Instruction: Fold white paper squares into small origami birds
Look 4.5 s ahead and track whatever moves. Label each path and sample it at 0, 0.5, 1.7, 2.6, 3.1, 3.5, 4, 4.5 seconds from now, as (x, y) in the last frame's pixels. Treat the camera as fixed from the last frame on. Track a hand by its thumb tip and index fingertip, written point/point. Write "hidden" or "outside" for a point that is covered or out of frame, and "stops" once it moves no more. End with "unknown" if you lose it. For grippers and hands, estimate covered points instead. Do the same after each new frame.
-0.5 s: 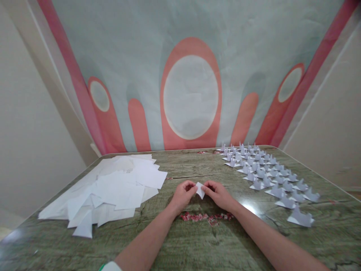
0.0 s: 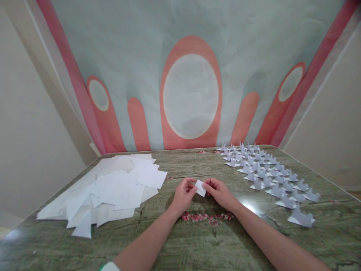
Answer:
left hand: (198, 188)/(197, 183) (195, 186)/(198, 182) (195, 186)/(199, 182) (194, 186)/(199, 183) (197, 188)/(201, 184) (201, 195)/(200, 180) (197, 195)/(200, 191) (199, 191)/(201, 192)
right hand: (204, 185)/(203, 188) (204, 187)/(200, 182) (205, 186)/(200, 181) (205, 186)/(200, 181) (204, 188)/(199, 183) (205, 190)/(198, 185) (203, 194)/(198, 190) (203, 193)/(202, 190)

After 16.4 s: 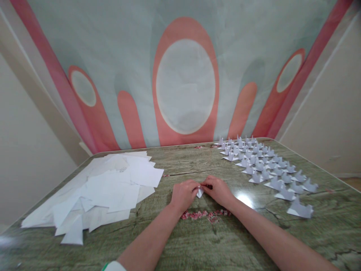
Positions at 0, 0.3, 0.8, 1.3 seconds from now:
left hand: (198, 189)/(201, 188) (197, 190)/(201, 189) (196, 191)/(201, 191) (196, 197)/(201, 191)

